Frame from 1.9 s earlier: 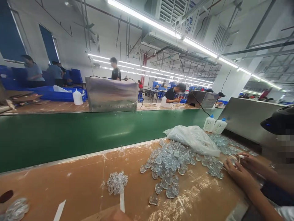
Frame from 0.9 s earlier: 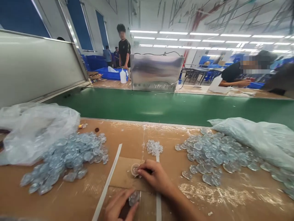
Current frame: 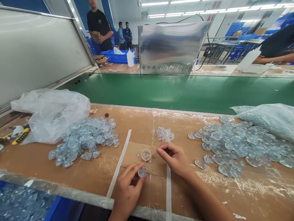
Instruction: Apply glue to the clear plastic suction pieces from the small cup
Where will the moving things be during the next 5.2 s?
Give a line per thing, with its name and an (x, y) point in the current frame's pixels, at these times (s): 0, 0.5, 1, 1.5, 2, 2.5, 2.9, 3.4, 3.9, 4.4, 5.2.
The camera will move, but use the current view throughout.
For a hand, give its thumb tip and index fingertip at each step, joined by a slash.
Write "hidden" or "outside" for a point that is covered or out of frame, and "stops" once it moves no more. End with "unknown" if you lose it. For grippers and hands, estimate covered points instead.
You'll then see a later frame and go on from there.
thin wooden glue stick: (154, 153) (149, 166) (149, 166) (150, 166) (150, 166) (150, 165) (149, 164) (149, 164) (154, 157) (151, 156) (151, 156)
right hand: (157, 149)/(157, 154) (152, 160)/(154, 165) (152, 160)/(153, 165) (153, 160)/(154, 165) (152, 160)/(155, 164) (153, 158)/(156, 164) (153, 158)/(154, 163) (153, 159)/(154, 163) (158, 154)/(159, 158) (174, 137)/(172, 139) (167, 144)/(165, 143)

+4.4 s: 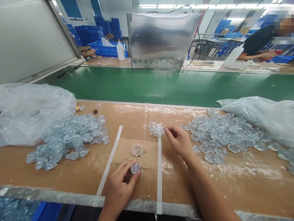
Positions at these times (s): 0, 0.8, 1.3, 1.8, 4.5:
clear plastic suction cup: (136, 168) (136, 169) (136, 169) (135, 170) (182, 127)
small clear plastic insert: hidden hidden (147, 155) (136, 165) hidden
right hand: (164, 131)/(162, 134) (158, 138)/(157, 138) (148, 155)/(146, 157) (137, 165)/(138, 167) (176, 121)/(173, 125)

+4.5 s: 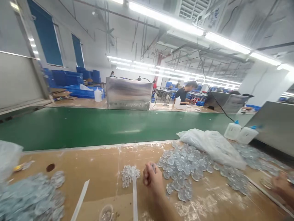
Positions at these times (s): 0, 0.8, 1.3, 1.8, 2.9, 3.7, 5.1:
thin wooden glue stick: hidden hidden hidden (114, 215) (113, 213) outside outside
right hand: (147, 163)/(147, 167) (175, 153)/(169, 155) (133, 188)/(132, 189) (118, 213)/(116, 212) (116, 210)/(117, 215) (118, 215)/outside outside

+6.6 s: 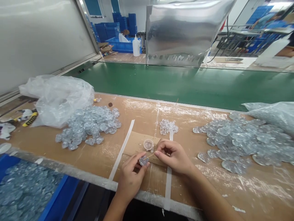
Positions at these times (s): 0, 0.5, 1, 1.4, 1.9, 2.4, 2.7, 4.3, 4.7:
thin wooden glue stick: (151, 155) (154, 144) hidden hidden hidden hidden hidden hidden hidden
clear plastic suction cup: (144, 161) (145, 162) (146, 162) (146, 162) (145, 163) (146, 165) (149, 166) (190, 137) (238, 128)
small clear plastic insert: hidden hidden hidden (165, 135) (149, 159) (147, 163) (149, 163) hidden hidden
left hand: (147, 162)/(147, 153) (148, 163)/(150, 155) (148, 164)/(150, 154) (147, 163)/(148, 154) (143, 164)/(148, 158) (146, 163)/(151, 157) (149, 165)/(153, 159) unknown
right hand: (155, 152)/(158, 156) (161, 142)/(160, 145) (166, 136)/(163, 133) (166, 136)/(163, 137) (152, 159)/(147, 161) (150, 163)/(149, 165) (148, 164)/(150, 164) (187, 142)/(181, 131) (257, 121)/(234, 126)

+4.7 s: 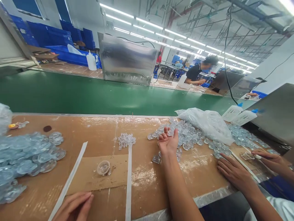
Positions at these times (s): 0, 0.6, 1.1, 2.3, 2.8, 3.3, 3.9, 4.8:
thin wooden glue stick: hidden hidden hidden (107, 168) (110, 167) (112, 169) (106, 180) (104, 182)
clear plastic suction cup: hidden outside outside (95, 195) (96, 192) stops
right hand: (177, 125)/(169, 131) (158, 130)/(159, 135) (126, 151)/(130, 158) (110, 167)/(108, 169) (114, 164)/(112, 167) (116, 161)/(119, 166) (110, 172)/(112, 177) (109, 172)/(112, 178)

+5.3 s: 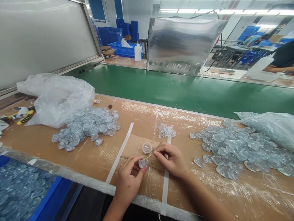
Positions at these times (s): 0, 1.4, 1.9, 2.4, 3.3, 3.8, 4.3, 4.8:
thin wooden glue stick: (149, 156) (154, 149) hidden hidden hidden hidden hidden hidden
clear plastic suction cup: (143, 163) (143, 164) (144, 165) (144, 164) (148, 169) stops
left hand: (144, 165)/(144, 158) (143, 166)/(144, 159) (145, 167)/(146, 160) (145, 167)/(146, 160) (149, 171)/(149, 165) stops
right hand: (155, 152)/(155, 157) (161, 145)/(160, 147) (161, 141)/(158, 139) (167, 141)/(164, 142) (168, 142)/(168, 144) (171, 143)/(168, 142) (172, 144)/(169, 144) (161, 140)/(158, 139)

